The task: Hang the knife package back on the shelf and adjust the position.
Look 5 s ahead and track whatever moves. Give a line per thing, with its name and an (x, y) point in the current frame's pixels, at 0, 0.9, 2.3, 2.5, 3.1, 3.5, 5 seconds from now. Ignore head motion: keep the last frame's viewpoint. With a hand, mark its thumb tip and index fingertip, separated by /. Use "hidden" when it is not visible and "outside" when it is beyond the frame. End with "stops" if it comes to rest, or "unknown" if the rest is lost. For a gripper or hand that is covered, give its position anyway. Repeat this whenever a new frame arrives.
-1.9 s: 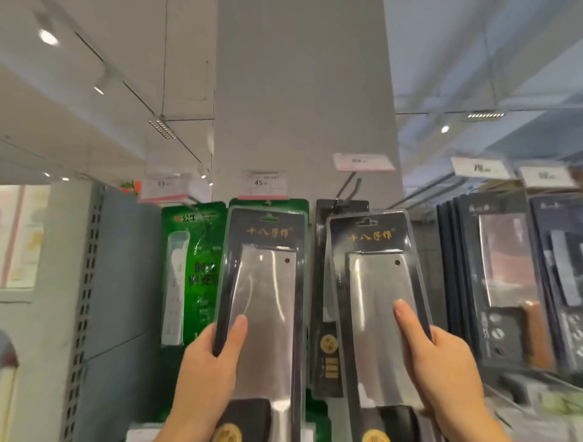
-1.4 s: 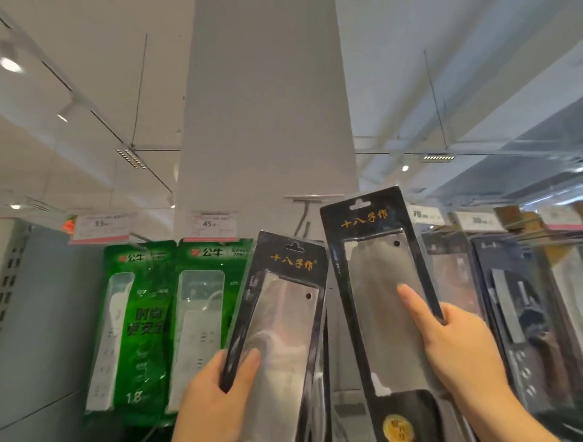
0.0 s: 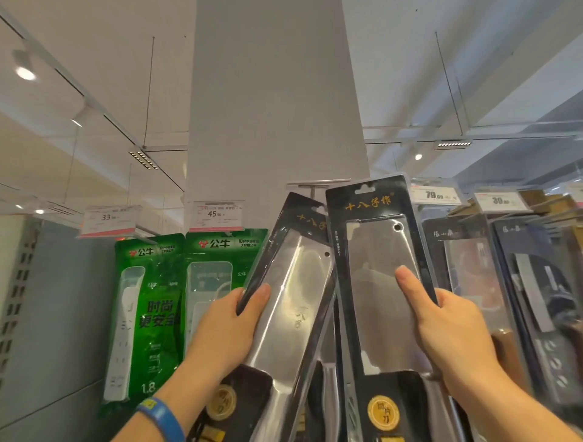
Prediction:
packaged steel-handled cleaver: (278, 333) (307, 339) (304, 355) (304, 355) (304, 355) (304, 355) hidden
packaged steel-handled cleaver: (387, 319) (394, 338) (337, 325) (353, 317) (330, 333) (327, 336) (306, 414)
left hand: (265, 286)/(264, 307) (293, 308)/(279, 319) (308, 182)/(295, 188) (310, 183)/(298, 189) (309, 181)/(298, 187) (312, 191)/(308, 187) outside
right hand: (403, 269)/(425, 318) (406, 290)/(439, 340) (347, 282)/(377, 324) (357, 277)/(392, 322) (344, 287)/(368, 335) (337, 288)/(356, 327) outside

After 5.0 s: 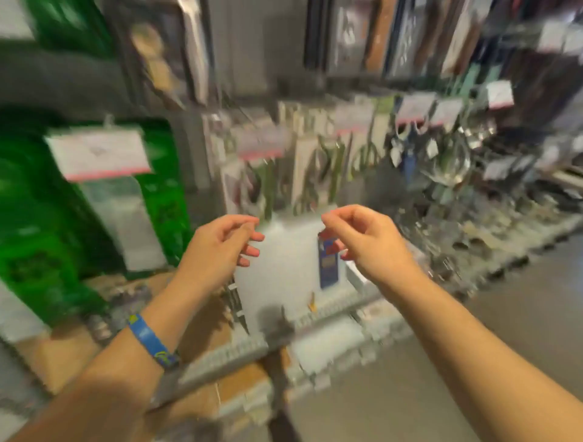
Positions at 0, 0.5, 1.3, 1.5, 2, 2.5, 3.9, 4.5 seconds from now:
left hand: (252, 235)/(263, 234) outside outside outside outside unknown
right hand: (329, 232)/(330, 242) outside unknown

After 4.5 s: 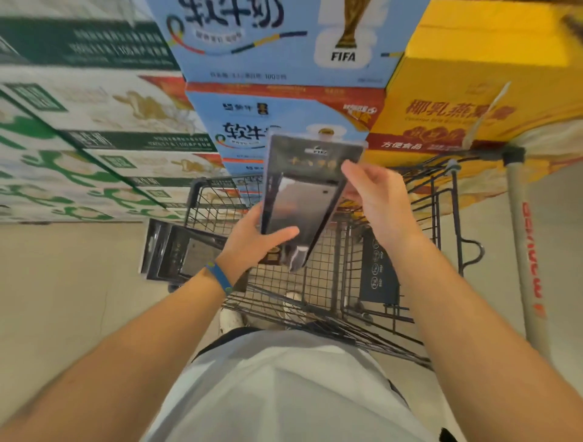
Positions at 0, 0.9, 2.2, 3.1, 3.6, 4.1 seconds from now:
packaged steel-handled cleaver: (302, 202) (279, 233) (292, 231) (333, 171) outside hidden
packaged black-handled cleaver: (196, 257) (204, 260) (230, 250) (269, 143) (529, 266) hidden
left hand: (297, 228)/(283, 205) (175, 269)/(161, 255) (208, 251)/(207, 265) (312, 135)/(298, 172) outside unknown
right hand: (344, 161)/(334, 176) (279, 244)/(284, 241) (290, 242)/(294, 234) (376, 144)/(365, 144) outside unknown

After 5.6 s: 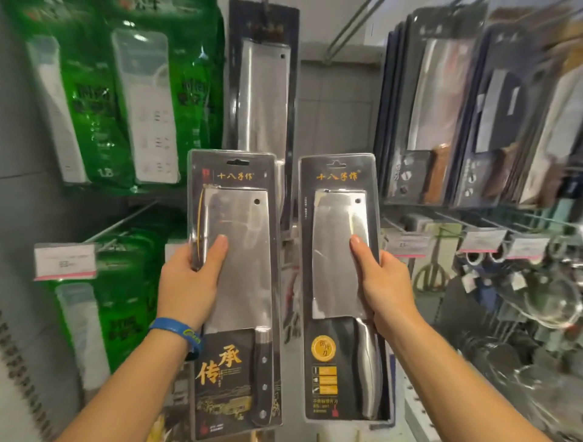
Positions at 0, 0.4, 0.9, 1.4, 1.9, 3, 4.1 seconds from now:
packaged steel-handled cleaver: (344, 287) (375, 232) (356, 225) (335, 160) (306, 131) (278, 141) (269, 135)
packaged black-handled cleaver: (235, 292) (268, 231) (230, 218) (195, 185) (188, 168) (152, 162) (322, 152)
left hand: (221, 237)/(216, 258) (257, 181)/(252, 196) (210, 164)/(207, 187) (166, 132)/(167, 159) (154, 117)/(159, 148) (108, 119)/(122, 141) (318, 117)/(309, 133)
right hand: (355, 233)/(360, 267) (396, 175)/(394, 215) (373, 169)/(378, 205) (359, 104)/(369, 153) (320, 49)/(340, 112) (290, 60)/(296, 112) (329, 172)/(326, 174)

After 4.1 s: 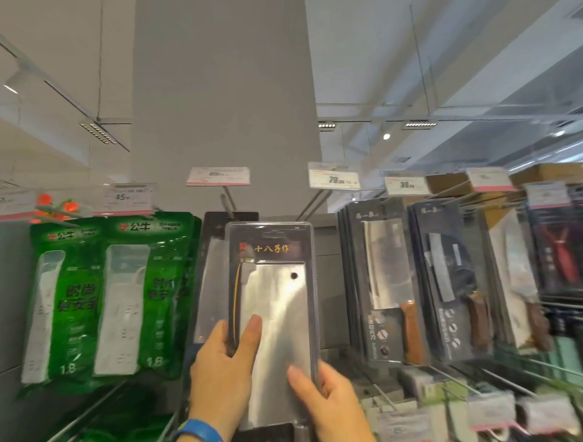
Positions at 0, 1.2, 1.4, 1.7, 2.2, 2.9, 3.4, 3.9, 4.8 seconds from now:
packaged black-handled cleaver: (273, 346) (352, 362) (359, 356) (352, 336) (353, 313) (358, 312) (355, 313) (367, 306) (376, 300)
white 79 price tag: (333, 179) (352, 170) (347, 168) (345, 166) (345, 165) (348, 167) (348, 163) (350, 165) (346, 162)
left hand: (263, 319)/(262, 326) (340, 169)/(340, 166) (346, 166)/(340, 171) (350, 166)/(334, 176) (346, 165)/(336, 177) (348, 167)/(335, 176) (350, 163)/(334, 174) stops
right hand: (281, 370)/(284, 364) (363, 338)/(395, 367) (365, 322)/(391, 355) (359, 297)/(382, 332) (352, 260)/(381, 290) (354, 257)/(380, 289) (348, 258)/(368, 289) (367, 247)/(385, 278) (369, 242)/(369, 270)

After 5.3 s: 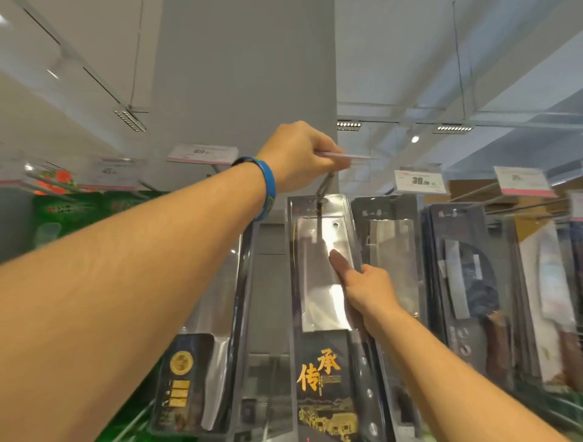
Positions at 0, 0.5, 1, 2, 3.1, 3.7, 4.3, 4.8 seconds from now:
packaged black-handled cleaver: (330, 305) (321, 297) (303, 343) hidden hidden hidden hidden hidden
white 79 price tag: (343, 157) (336, 166) hidden hidden hidden hidden hidden hidden
left hand: (349, 158)/(340, 160) (329, 202)/(334, 162) outside unknown
right hand: (334, 248)/(345, 276) (335, 274)/(349, 297) outside unknown

